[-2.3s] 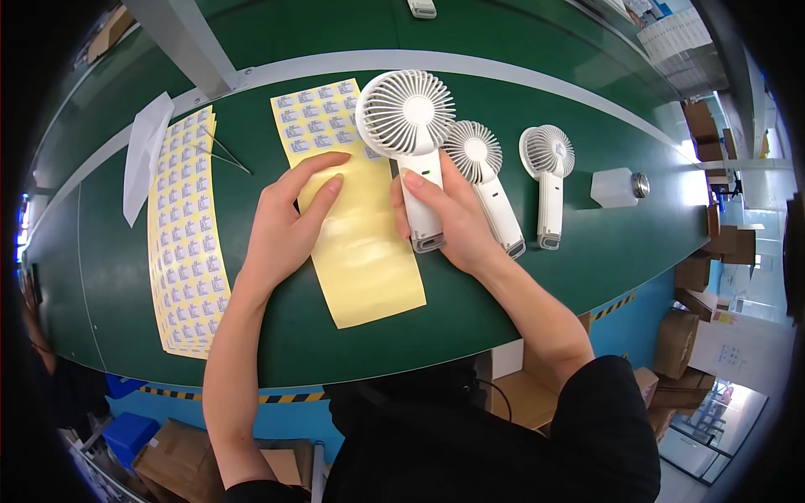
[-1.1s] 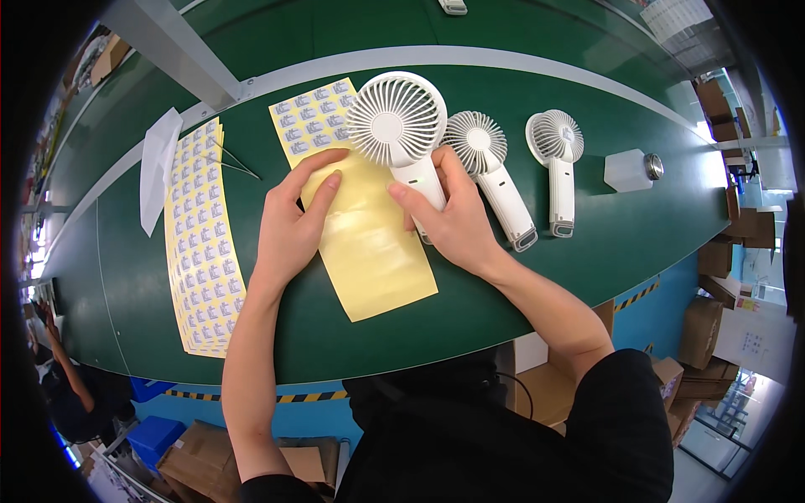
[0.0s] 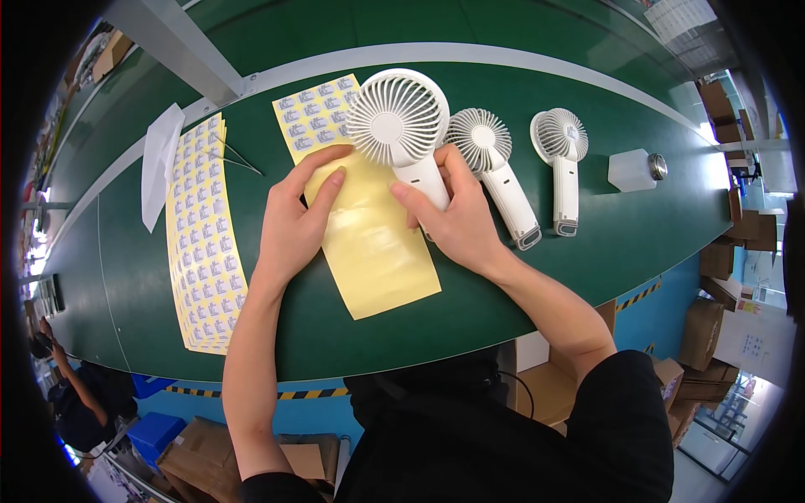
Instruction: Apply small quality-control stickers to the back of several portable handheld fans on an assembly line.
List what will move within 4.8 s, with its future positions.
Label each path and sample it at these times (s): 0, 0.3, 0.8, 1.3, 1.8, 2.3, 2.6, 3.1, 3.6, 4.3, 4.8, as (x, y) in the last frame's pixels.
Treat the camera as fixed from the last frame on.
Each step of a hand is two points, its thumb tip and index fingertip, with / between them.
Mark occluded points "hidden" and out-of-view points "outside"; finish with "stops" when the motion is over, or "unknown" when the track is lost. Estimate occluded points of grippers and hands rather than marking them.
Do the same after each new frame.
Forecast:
white handheld fan: (410, 153) (390, 176) (382, 255) stops
white handheld fan: (494, 174) (494, 174) (494, 174) (456, 148) (446, 141) (455, 141) (448, 138) (445, 138) (443, 137) (431, 143) (426, 151)
partly used yellow sticker sheet: (357, 199) (344, 195) (326, 178) (335, 174) (339, 179) (341, 181) stops
small quality-control sticker: hidden hidden (338, 119) (356, 113) (361, 119) (365, 120) (365, 120) (365, 121) (366, 122) (366, 123) (394, 134)
left hand: (341, 176)/(348, 153) (308, 155)/(319, 133) (286, 149)/(295, 127) (311, 152)/(317, 121) (321, 161)/(322, 127) (327, 164)/(326, 128) stops
right hand: (393, 189)/(412, 173) (384, 209)/(395, 197) (456, 158)/(492, 166) (433, 174)/(461, 166) (426, 160)/(437, 160) (436, 152)/(438, 154) (436, 153)/(438, 157) unknown

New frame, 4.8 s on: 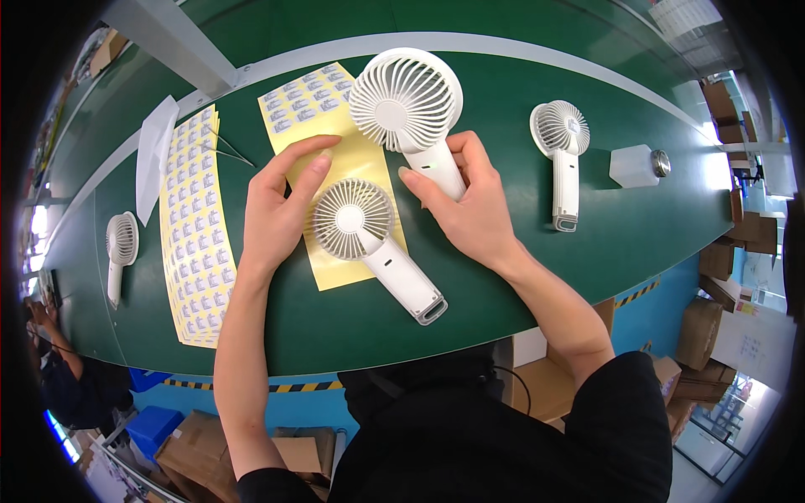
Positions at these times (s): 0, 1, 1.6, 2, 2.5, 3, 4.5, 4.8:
white handheld fan: (420, 141) (351, 202) (350, 198) (345, 207) (375, 166) (430, 129) (419, 184) (419, 184)
partly used yellow sticker sheet: (337, 175) (418, 173) (423, 175) (409, 181) (374, 166) (350, 170) (326, 164) (325, 185)
small quality-control sticker: (388, 124) (461, 159) (461, 154) (464, 158) hidden hidden (361, 112) (347, 119)
left hand: (324, 160)/(335, 143) (386, 239)/(384, 177) (381, 220)/(373, 172) (385, 234)/(387, 150) (321, 182)/(339, 145) (307, 146)/(317, 118) (306, 142)/(305, 100) (311, 138)/(319, 128)
right hand: (405, 178)/(431, 157) (346, 265)/(333, 209) (344, 253)/(338, 204) (346, 274)/(345, 271) (370, 212)/(355, 201) (411, 160)/(414, 134) (369, 119)/(371, 79) (357, 134)/(354, 111)

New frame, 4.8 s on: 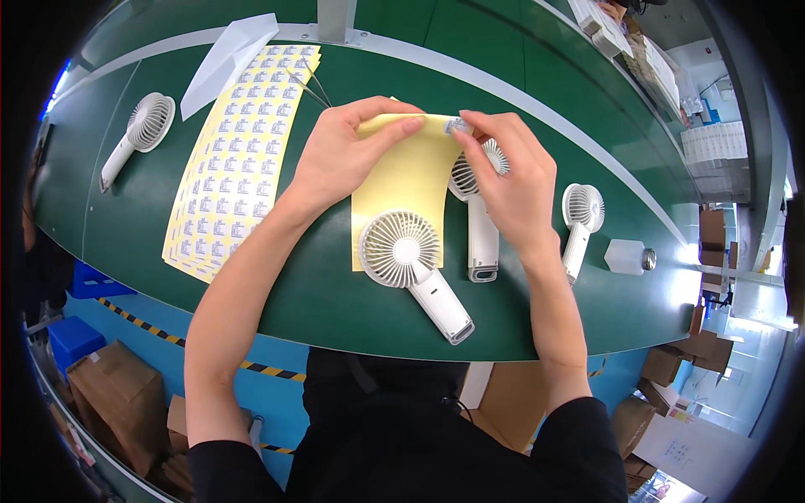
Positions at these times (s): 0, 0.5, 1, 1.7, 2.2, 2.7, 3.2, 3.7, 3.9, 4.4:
small quality-control sticker: (455, 126) (492, 161) (483, 160) (483, 160) (482, 160) (481, 160) hidden hidden hidden hidden
small quality-control sticker: hidden hidden hidden hidden hidden hidden (452, 102) (437, 108) (422, 115) (415, 247)
left hand: (417, 124)/(418, 120) (404, 122)/(409, 108) (398, 124)/(403, 110) (395, 124)/(400, 109) unknown
right hand: (457, 142)/(465, 123) (496, 163)/(502, 158) (491, 162)/(495, 158) (489, 162)/(493, 158) (488, 164)/(492, 157) (482, 160)/(488, 141) (468, 108)/(481, 91) (436, 121)/(438, 93) (428, 126)/(428, 108) (423, 251)/(427, 240)

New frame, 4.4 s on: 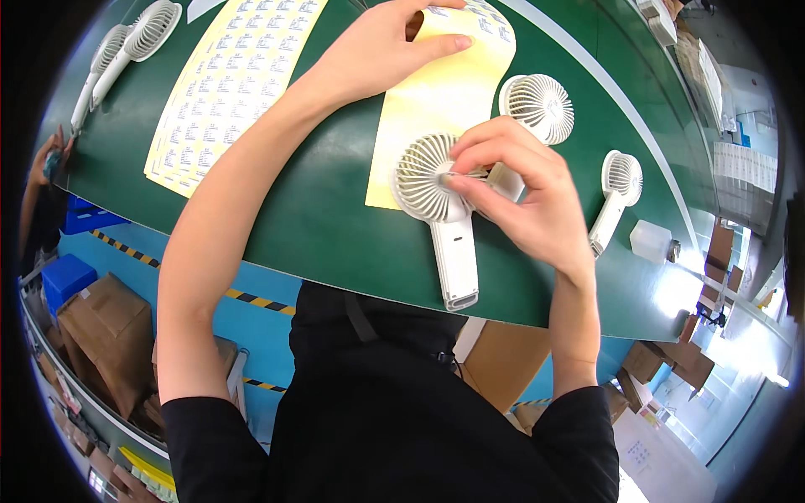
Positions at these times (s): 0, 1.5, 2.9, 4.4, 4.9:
white handheld fan: (447, 218) (447, 218) (439, 207) (540, 166) (540, 166)
partly used yellow sticker sheet: (440, 88) (442, 93) (446, 90) (439, 119) (450, 118)
small quality-control sticker: (445, 176) hidden (448, 161) hidden (561, 131)
left hand: (467, 39)/(462, 9) (470, 39)/(459, 9) (468, 38)/(460, 12) (456, 83)/(469, 45) (459, 88)/(474, 49)

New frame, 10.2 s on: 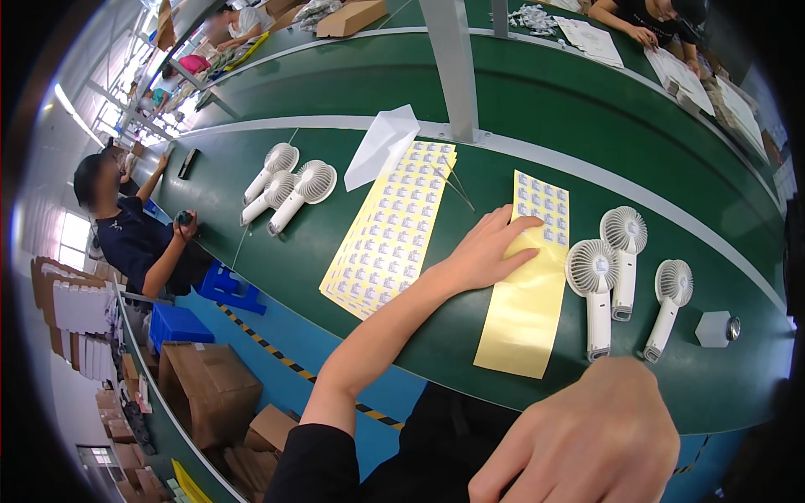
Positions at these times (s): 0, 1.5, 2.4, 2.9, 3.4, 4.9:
white handheld fan: (303, 194) (336, 188) (626, 230) (616, 236) (554, 262) (591, 258)
partly used yellow sticker sheet: (528, 277) (535, 267) (510, 261) (507, 260) (553, 293) (536, 292)
left hand: (533, 254)/(538, 223) (536, 242)/(541, 215) (507, 227)/(517, 212) (504, 233)/(514, 222) (533, 289)/(544, 258) (523, 231)/(533, 231)
right hand: outside (326, 202)/(351, 171) (618, 237)/(611, 235) (605, 244)/(597, 242) (535, 298)/(526, 279) (573, 280)/(572, 272)

